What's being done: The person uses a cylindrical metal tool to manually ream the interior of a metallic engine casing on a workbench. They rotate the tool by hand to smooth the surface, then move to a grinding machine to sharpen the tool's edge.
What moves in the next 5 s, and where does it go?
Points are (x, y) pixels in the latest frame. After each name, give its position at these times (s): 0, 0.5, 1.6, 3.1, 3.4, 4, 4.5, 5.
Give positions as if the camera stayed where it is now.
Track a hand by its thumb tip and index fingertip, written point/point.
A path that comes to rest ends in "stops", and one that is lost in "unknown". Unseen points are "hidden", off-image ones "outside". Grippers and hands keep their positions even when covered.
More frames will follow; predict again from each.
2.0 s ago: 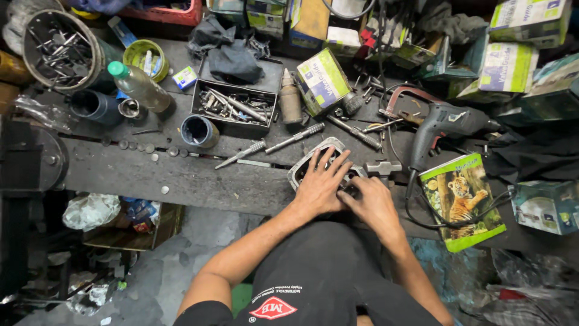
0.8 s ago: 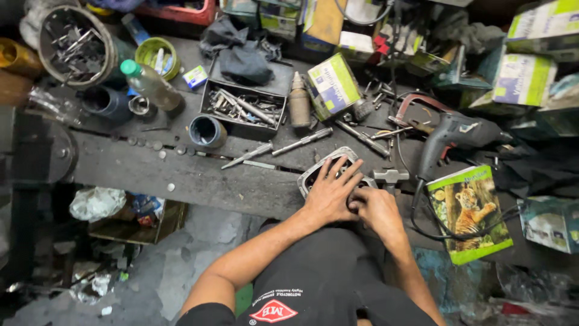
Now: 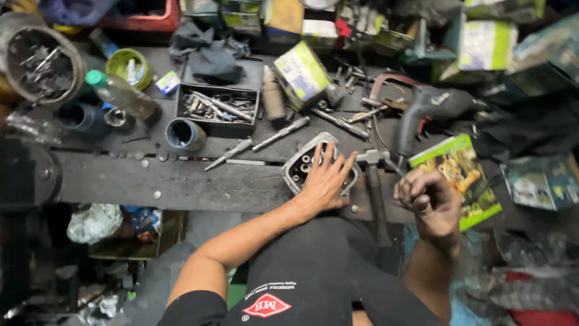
aluminium cylinder head casing: (319, 168) (329, 161) (297, 196) stops
thin-stemmed metal valve tool: (396, 169) (395, 178) (292, 204) (294, 209) stops
left hand: (345, 202)/(351, 155) (337, 199)/(337, 144) (276, 216)/(282, 211) (285, 225)/(285, 211) stops
right hand: (411, 197)/(412, 193) (410, 188)/(411, 168) (294, 208)/(293, 204) (300, 224)/(292, 212) (298, 224)/(293, 213) (293, 223)/(292, 215) (296, 221)/(291, 211) (300, 222)/(293, 212)

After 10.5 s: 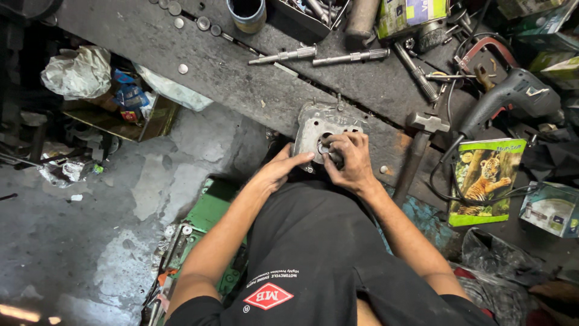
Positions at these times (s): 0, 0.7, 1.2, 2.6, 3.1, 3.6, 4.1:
thin-stemmed metal valve tool: (325, 147) (325, 147) (505, 146) (325, 147) stops
right hand: (325, 155)/(332, 146) (321, 157)/(325, 143) (572, 126)/outside (330, 162)/(326, 150) (324, 158)/(326, 152) (325, 158)/(332, 145) (325, 158)/(333, 146)

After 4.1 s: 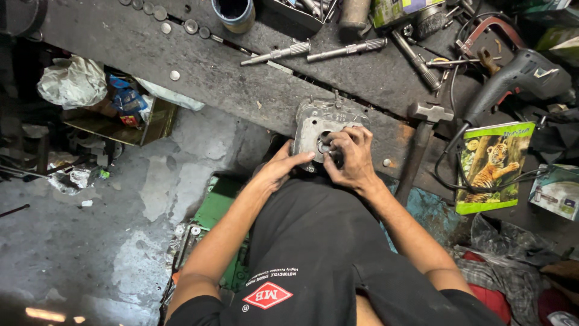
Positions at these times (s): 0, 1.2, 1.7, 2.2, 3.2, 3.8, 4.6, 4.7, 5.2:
thin-stemmed metal valve tool: (325, 146) (324, 144) (380, 131) (337, 139) (325, 145) (325, 144) (325, 145) (325, 145) (349, 142)
right hand: (326, 155)/(333, 143) (321, 155)/(321, 139) (414, 131)/(429, 124) (330, 138)/(343, 142) (322, 153)/(326, 149) (325, 153)/(330, 143) (329, 153)/(336, 143) (328, 154)/(334, 142) (477, 136)/(504, 124)

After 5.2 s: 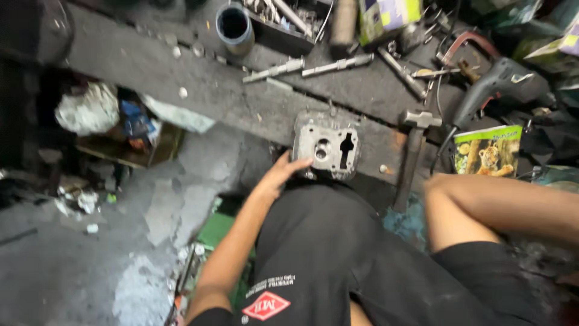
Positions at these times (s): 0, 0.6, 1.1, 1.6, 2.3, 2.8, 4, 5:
aluminium cylinder head casing: (326, 148) (326, 146) (356, 134) (356, 129) (356, 129) (356, 129) (356, 129) hidden
thin-stemmed metal valve tool: (345, 150) (373, 146) (364, 114) (326, 87) (327, 83) (279, 80) (285, 166) (116, 283)
small dark metal cutter: hidden hidden hidden hidden hidden hidden (335, 146) (120, 232)
left hand: (312, 159)/(302, 148) (317, 177)/(297, 129) (357, 122)/(359, 101) (329, 88)/(324, 83) (332, 85)/(328, 79) (266, 63)/(277, 65) (276, 174)/(275, 177) (112, 279)/(101, 277)
right hand: (460, 131)/(482, 118) (374, 153)/(377, 144) (371, 125)/(374, 106) (379, 113)/(376, 108) (426, 49)/(429, 40) (426, 9)/(420, 8) (336, 155)/(337, 136) (117, 242)/(99, 234)

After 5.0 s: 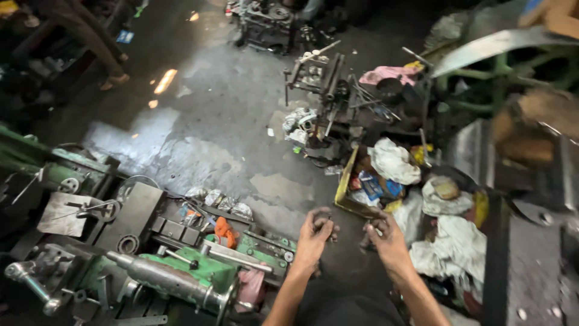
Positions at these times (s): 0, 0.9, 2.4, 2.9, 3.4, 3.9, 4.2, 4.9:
thin-stemmed metal valve tool: (324, 224) (281, 100) outside outside outside outside outside outside
small dark metal cutter: (373, 233) (297, 99) outside outside outside outside outside outside
left hand: (331, 223)/(329, 211) (285, 101)/(283, 97) outside outside outside outside outside outside
right hand: (364, 230)/(368, 213) (293, 102)/(292, 100) outside outside outside outside outside outside

